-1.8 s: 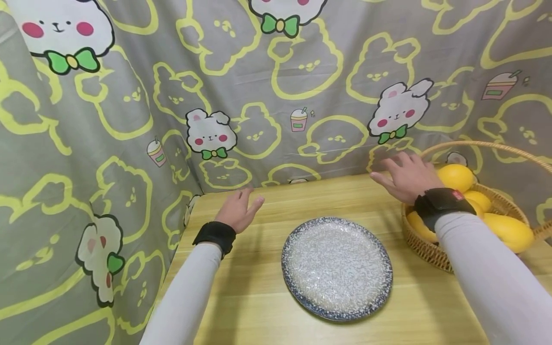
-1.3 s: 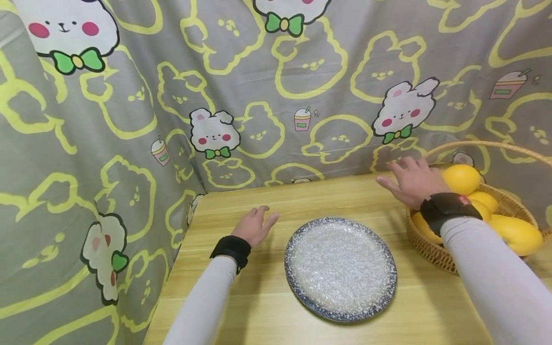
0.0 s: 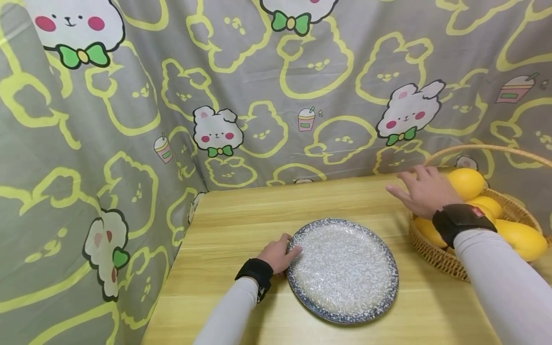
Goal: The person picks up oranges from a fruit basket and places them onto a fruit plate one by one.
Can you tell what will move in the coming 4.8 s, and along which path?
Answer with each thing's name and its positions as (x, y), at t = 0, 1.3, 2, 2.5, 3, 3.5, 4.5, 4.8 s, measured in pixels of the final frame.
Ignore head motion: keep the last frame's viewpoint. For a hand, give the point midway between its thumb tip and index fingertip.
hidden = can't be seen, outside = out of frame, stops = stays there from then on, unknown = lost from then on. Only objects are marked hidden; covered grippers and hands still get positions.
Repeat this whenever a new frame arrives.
yellow lemon-like citrus fruit: (519, 240) (519, 240) (519, 240) (519, 240) (519, 240) (519, 240) (501, 233) (500, 232)
right hand: (401, 181) (435, 199) (453, 203) (453, 206) (468, 212) (486, 216) (503, 223) (501, 223)

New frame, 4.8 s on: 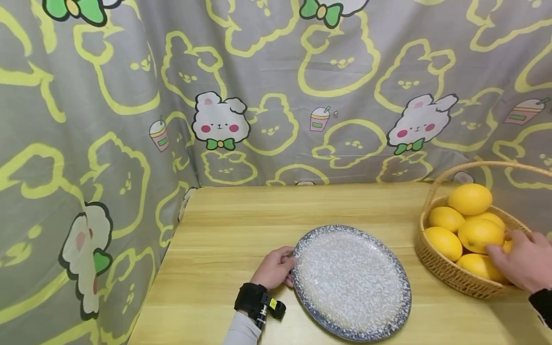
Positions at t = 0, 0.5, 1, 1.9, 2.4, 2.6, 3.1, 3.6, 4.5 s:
yellow lemon-like citrus fruit: (513, 249) (493, 239) (425, 243) (385, 260) (382, 263) (382, 263) (381, 263) (380, 264) (384, 268)
right hand: (514, 240) (491, 232) (420, 237) (378, 253) (376, 257) (376, 257) (373, 257) (373, 259) (429, 218)

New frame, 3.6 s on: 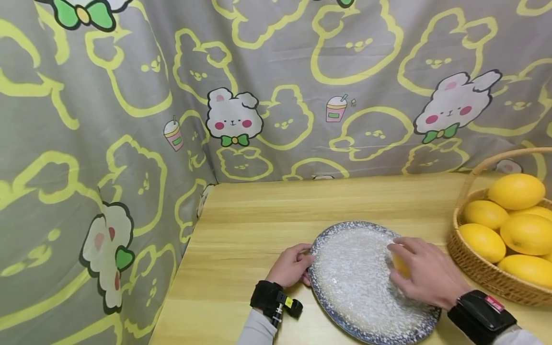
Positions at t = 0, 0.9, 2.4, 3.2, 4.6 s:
yellow lemon-like citrus fruit: (405, 265) (419, 267) stops
right hand: (396, 260) (463, 216) (507, 221) (507, 224) (515, 223)

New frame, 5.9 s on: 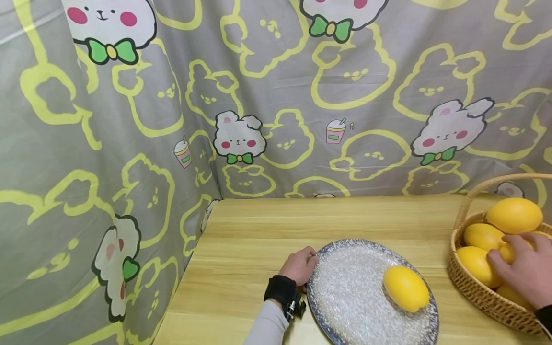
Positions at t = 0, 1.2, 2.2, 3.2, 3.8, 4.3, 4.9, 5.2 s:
yellow lemon-like citrus fruit: (513, 252) (513, 252) (514, 252) (516, 249) (510, 235) (487, 227) (471, 225) (458, 222)
left hand: (324, 259) (320, 250) stops
right hand: (512, 246) (514, 246) (512, 240) (520, 238) (507, 220) (481, 217) (467, 218) (452, 217)

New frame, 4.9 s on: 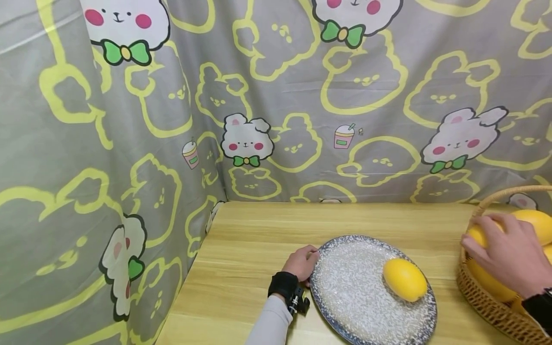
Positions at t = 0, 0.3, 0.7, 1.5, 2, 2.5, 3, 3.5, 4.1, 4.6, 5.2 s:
yellow lemon-like citrus fruit: (483, 236) (470, 232) (449, 231) (409, 237) (389, 243) (377, 250) (371, 258) (367, 267) (363, 272) (360, 276) (361, 278)
right hand: (479, 229) (464, 227) (442, 227) (402, 235) (381, 243) (369, 252) (363, 260) (358, 268) (357, 275) (355, 280) (355, 284)

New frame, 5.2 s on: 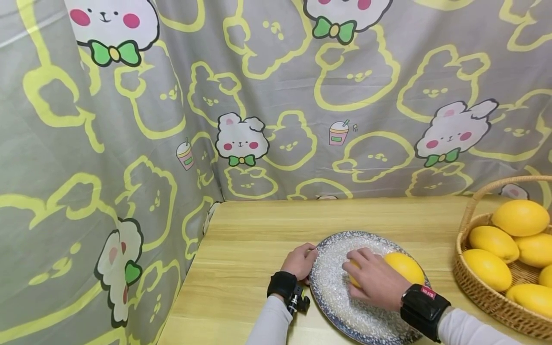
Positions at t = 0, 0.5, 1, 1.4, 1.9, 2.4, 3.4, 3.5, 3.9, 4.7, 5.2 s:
right hand: (353, 279) (350, 278) (348, 278) (348, 272) (373, 252) (396, 246) (428, 242) (429, 243) (436, 243) (458, 243) (471, 250)

